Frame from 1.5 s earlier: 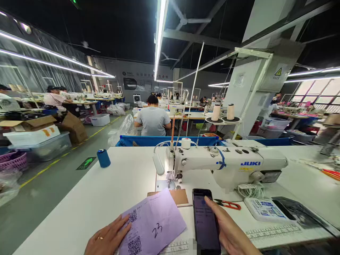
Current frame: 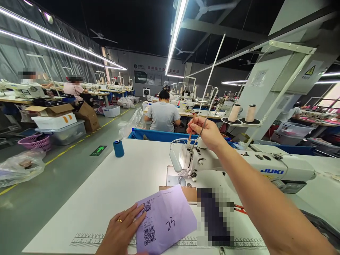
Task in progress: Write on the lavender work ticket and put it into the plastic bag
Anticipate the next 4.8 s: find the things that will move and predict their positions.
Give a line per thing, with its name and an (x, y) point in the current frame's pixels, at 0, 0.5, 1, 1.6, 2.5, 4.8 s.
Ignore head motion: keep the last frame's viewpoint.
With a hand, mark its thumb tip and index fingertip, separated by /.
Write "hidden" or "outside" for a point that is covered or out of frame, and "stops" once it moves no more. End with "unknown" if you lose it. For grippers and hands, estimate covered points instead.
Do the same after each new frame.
lavender work ticket: (165, 220) (165, 220) (158, 231) (157, 233) (158, 231) hidden
wooden pencil: (191, 132) hidden hidden (190, 221) (183, 227) (198, 129)
left hand: outside/(149, 213) (149, 252)/(147, 213) outside/(145, 224) outside/(139, 233) outside/(155, 230) unknown

